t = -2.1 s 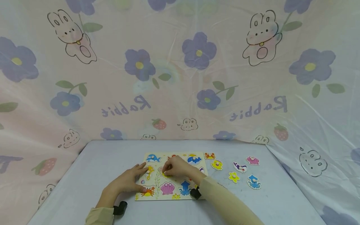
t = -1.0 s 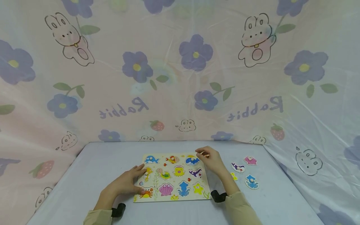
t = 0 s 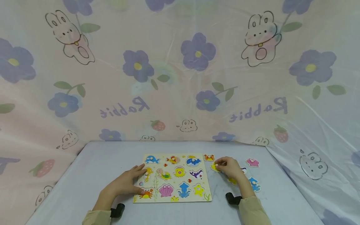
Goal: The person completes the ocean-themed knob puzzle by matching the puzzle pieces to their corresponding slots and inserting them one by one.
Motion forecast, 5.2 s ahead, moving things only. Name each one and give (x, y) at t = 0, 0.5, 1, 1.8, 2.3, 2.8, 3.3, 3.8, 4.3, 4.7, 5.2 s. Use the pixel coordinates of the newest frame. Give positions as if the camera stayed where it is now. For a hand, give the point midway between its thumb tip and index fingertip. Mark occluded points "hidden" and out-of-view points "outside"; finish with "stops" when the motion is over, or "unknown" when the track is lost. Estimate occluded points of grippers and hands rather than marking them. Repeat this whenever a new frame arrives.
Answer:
yellow octopus puzzle piece: (216, 167) (216, 168) (210, 163) (183, 169) (179, 173) stops
right hand: (218, 167) (218, 167) (211, 162) (183, 167) (180, 173) (179, 172) (179, 171) (179, 172) (181, 167) (189, 158) (217, 157)

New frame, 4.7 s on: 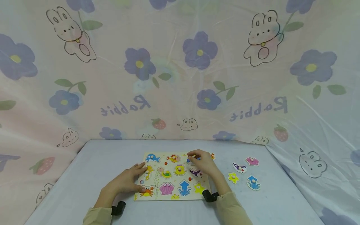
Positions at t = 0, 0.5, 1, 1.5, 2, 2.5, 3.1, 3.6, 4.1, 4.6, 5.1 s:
purple whale puzzle piece: (240, 167) (240, 167) (240, 167) (239, 168) (239, 168) (237, 165) (222, 162) (208, 162) (197, 167) (196, 171) (196, 172)
right hand: (190, 157) (218, 156) (239, 161) (241, 168) (241, 170) (239, 168) (225, 163) (210, 165) (200, 169) (198, 173) (197, 175)

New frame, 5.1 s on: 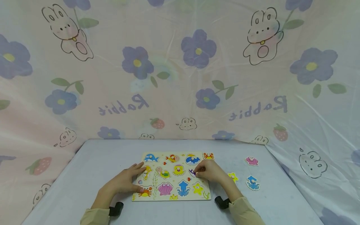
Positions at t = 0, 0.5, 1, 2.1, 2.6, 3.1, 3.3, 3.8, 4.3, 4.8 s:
orange crab puzzle piece: (208, 156) (208, 156) (208, 156) (208, 156) (208, 156) (209, 156) (209, 156) (208, 154) (199, 158) (175, 175)
right hand: (196, 175) (196, 176) (196, 176) (203, 160) (209, 154) (209, 157) (209, 157) (209, 155) (199, 160) (174, 177)

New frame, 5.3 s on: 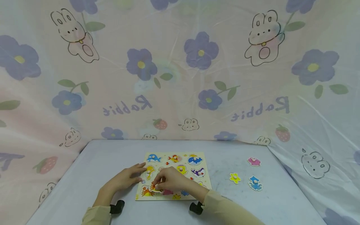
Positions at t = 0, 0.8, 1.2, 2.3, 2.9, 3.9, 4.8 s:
orange crab puzzle piece: (156, 187) (147, 190) stops
right hand: (155, 189) (146, 194) (146, 194) (169, 176) (212, 159) (258, 160) (256, 161)

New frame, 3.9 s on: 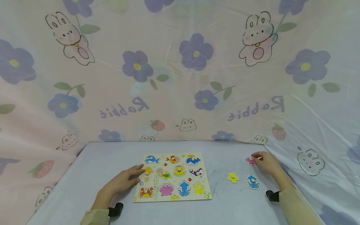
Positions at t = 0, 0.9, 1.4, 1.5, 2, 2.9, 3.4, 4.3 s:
pink shell puzzle piece: (251, 161) (250, 160) (245, 158) (242, 159) (222, 165) (183, 179) (169, 186) (166, 189)
right hand: (255, 159) (253, 160) (247, 159) (244, 159) (223, 165) (182, 180) (169, 187) (165, 190)

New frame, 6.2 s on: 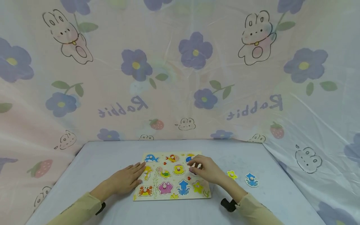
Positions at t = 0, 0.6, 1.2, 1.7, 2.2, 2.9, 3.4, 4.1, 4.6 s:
blue squid puzzle piece: (251, 180) (251, 180) (251, 180) (252, 181) (249, 180) (227, 177) (204, 179) (185, 187) (183, 188)
right hand: (190, 169) (235, 166) (252, 181) (253, 181) (250, 178) (227, 175) (204, 180) (185, 186) (183, 188)

